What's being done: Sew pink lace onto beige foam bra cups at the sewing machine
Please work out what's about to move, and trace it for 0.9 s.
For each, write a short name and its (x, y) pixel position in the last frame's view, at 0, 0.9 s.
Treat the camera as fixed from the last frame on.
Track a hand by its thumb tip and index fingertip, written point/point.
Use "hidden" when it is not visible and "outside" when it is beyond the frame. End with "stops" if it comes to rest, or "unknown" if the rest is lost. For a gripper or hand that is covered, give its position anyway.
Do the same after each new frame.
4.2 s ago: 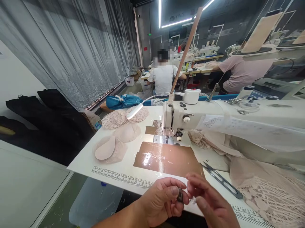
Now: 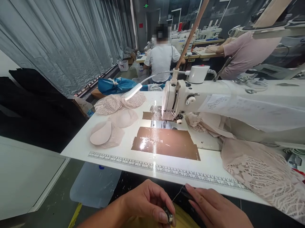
small metal bobbin case: (169, 217) (167, 204)
black thread snips: (188, 194) (214, 164)
left hand: (164, 219)/(172, 211) (165, 210)/(170, 197)
right hand: (194, 199)/(184, 185) (170, 206)/(167, 204)

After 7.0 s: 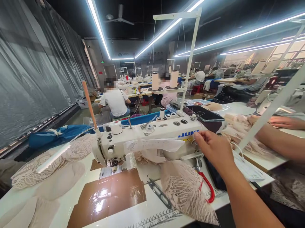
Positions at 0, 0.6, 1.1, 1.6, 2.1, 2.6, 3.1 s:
right hand: (196, 135)/(197, 138) (197, 183)/(202, 199) (191, 162)/(182, 157) (164, 171)/(162, 177) (180, 132)/(181, 125) (165, 115)/(163, 112) (164, 116)/(162, 113)

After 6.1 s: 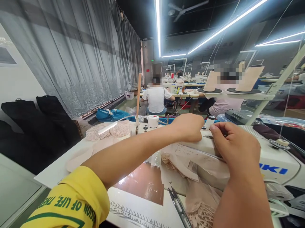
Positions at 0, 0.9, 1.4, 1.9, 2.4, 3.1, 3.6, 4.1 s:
left hand: (194, 133)/(195, 134) (184, 128)/(184, 130) (183, 132)/(183, 134) (188, 136)/(188, 139) (196, 134)/(193, 137) (194, 135)/(191, 138) (189, 127)/(190, 130) (185, 133)/(182, 135)

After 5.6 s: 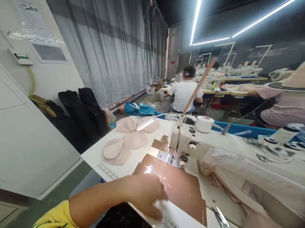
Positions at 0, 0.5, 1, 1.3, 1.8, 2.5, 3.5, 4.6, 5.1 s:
foam bra cup with pink lace: (136, 140) (132, 145) (132, 171) (140, 177) (146, 175) (149, 173) (143, 170) (142, 162) (142, 166)
left hand: (165, 225)/(167, 221) (143, 164)/(142, 159) (141, 170)/(146, 166) (151, 168)/(151, 167) (152, 168)/(154, 166) (154, 163)/(148, 163) (156, 165)/(158, 165) (153, 146)/(149, 151) (154, 147)/(154, 155)

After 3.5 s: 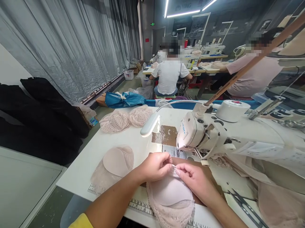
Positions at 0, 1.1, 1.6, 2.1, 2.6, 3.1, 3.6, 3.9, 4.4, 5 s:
foam bra cup with pink lace: (171, 195) (165, 182) (164, 186) (166, 187) (164, 177) (161, 176) (161, 190) (163, 191) (161, 175) (161, 173)
left hand: (170, 168)/(171, 167) (160, 145)/(156, 151) (163, 146)/(163, 154) (169, 161)/(167, 156) unknown
right hand: (176, 169)/(174, 171) (182, 176)/(187, 187) (182, 172)/(180, 174) (178, 172)/(174, 158) (180, 178)/(180, 180) (179, 170)/(180, 179) (175, 171)/(174, 173) (173, 170)/(177, 179) (176, 176)/(181, 187) (181, 182)/(178, 182)

